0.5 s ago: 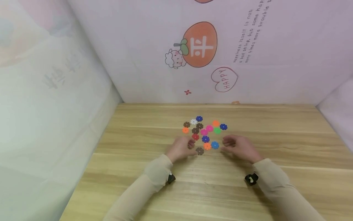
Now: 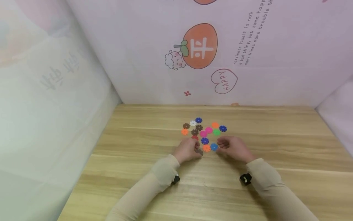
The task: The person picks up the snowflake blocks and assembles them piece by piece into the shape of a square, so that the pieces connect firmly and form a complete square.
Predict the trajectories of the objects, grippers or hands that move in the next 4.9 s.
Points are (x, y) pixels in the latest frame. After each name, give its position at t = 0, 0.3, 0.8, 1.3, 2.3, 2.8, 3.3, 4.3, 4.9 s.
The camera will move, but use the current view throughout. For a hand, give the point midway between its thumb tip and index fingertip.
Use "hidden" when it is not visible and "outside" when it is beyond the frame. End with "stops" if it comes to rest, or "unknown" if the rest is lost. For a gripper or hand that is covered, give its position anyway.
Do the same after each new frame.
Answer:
brown snowflake block: (200, 152) (200, 152) (199, 152) (198, 148) (197, 145) (197, 146) (197, 148) (192, 145) (190, 147)
light blue snowflake block: (214, 147) (214, 147) (215, 147) (215, 148) (203, 144) (202, 145) (201, 146) (197, 143) (196, 144)
left hand: (204, 152) (204, 152) (204, 155) (201, 147) (200, 143) (200, 144) (201, 146) (197, 142) (195, 143)
right hand: (221, 146) (218, 146) (217, 148) (217, 149) (207, 145) (206, 146) (206, 148) (212, 152) (210, 148)

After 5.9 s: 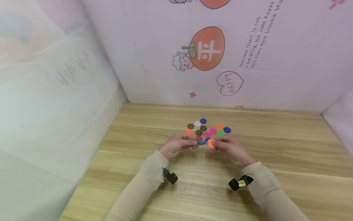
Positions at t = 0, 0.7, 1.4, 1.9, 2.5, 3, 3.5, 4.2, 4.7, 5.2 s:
brown snowflake block: (196, 145) (197, 145) (198, 146) (199, 152) (195, 161) (193, 157) (192, 156) (193, 156) (195, 157) (195, 159)
light blue snowflake block: (202, 143) (202, 144) (202, 144) (202, 149) (196, 154) (193, 151) (193, 151) (194, 150) (196, 151) (196, 154)
orange snowflake block: (211, 143) (209, 143) (209, 144) (206, 146) (198, 148) (193, 145) (193, 144) (194, 144) (197, 145) (199, 147)
right hand: (216, 142) (213, 143) (212, 143) (211, 144) (204, 145) (218, 144) (213, 141) (213, 145) (211, 142) (206, 140)

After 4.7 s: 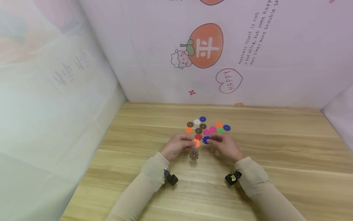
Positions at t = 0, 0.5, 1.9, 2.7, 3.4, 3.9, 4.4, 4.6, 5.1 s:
brown snowflake block: (194, 156) (194, 157) (193, 164) (192, 164) (192, 164) stops
light blue snowflake block: (195, 150) (196, 152) (195, 158) (193, 158) (193, 158) (193, 158) stops
orange snowflake block: (196, 143) (198, 145) (198, 151) (194, 150) (194, 151) (194, 152) (195, 152) (195, 153) (195, 155)
dark blue snowflake block: (206, 140) (202, 139) (197, 144) (194, 144) (193, 144) (195, 144) (196, 145) (196, 145) (196, 147)
left hand: (198, 142) (200, 144) (201, 147) (199, 144) (198, 144) (200, 145) (201, 146) (201, 146) (202, 149)
right hand: (211, 140) (205, 139) (200, 143) (210, 139) (202, 136) (203, 139) (204, 137) (202, 137) (200, 140)

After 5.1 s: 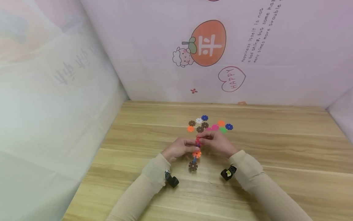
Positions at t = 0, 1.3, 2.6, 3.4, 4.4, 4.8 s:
brown snowflake block: (193, 166) (197, 169) (197, 171) (198, 171) (197, 175) (198, 176)
light blue snowflake block: (195, 161) (197, 162) (197, 165) (198, 165) (197, 169) (197, 169)
orange snowflake block: (197, 155) (197, 156) (197, 158) (198, 158) (197, 161) (198, 162)
dark blue snowflake block: (198, 147) (197, 150) (197, 151) (198, 151) (197, 155) (198, 156)
green snowflake block: (223, 130) (223, 130) (222, 130) (213, 144) (204, 148) (204, 148)
right hand: (202, 139) (206, 142) (226, 130) (216, 146) (209, 151) (208, 152)

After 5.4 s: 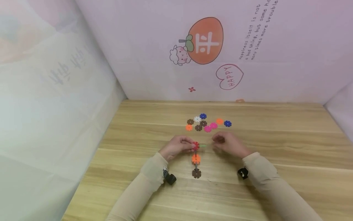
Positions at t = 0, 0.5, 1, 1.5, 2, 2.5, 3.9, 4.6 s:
dark blue snowflake block: (228, 123) (228, 123) (228, 124) (223, 137) (212, 145) (210, 146) stops
right hand: (216, 144) (233, 126) (230, 124) (225, 137) (216, 143) (214, 144) stops

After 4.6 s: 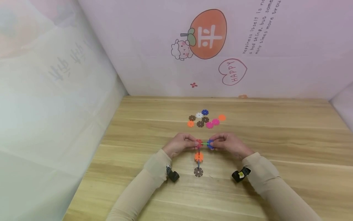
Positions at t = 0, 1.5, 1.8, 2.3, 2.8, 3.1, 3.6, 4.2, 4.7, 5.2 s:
left hand: (202, 144) (204, 145) (202, 149) (201, 172) (201, 173) (201, 172) (201, 172) (201, 170) (203, 159) (201, 162)
right hand: (214, 143) (205, 144) stops

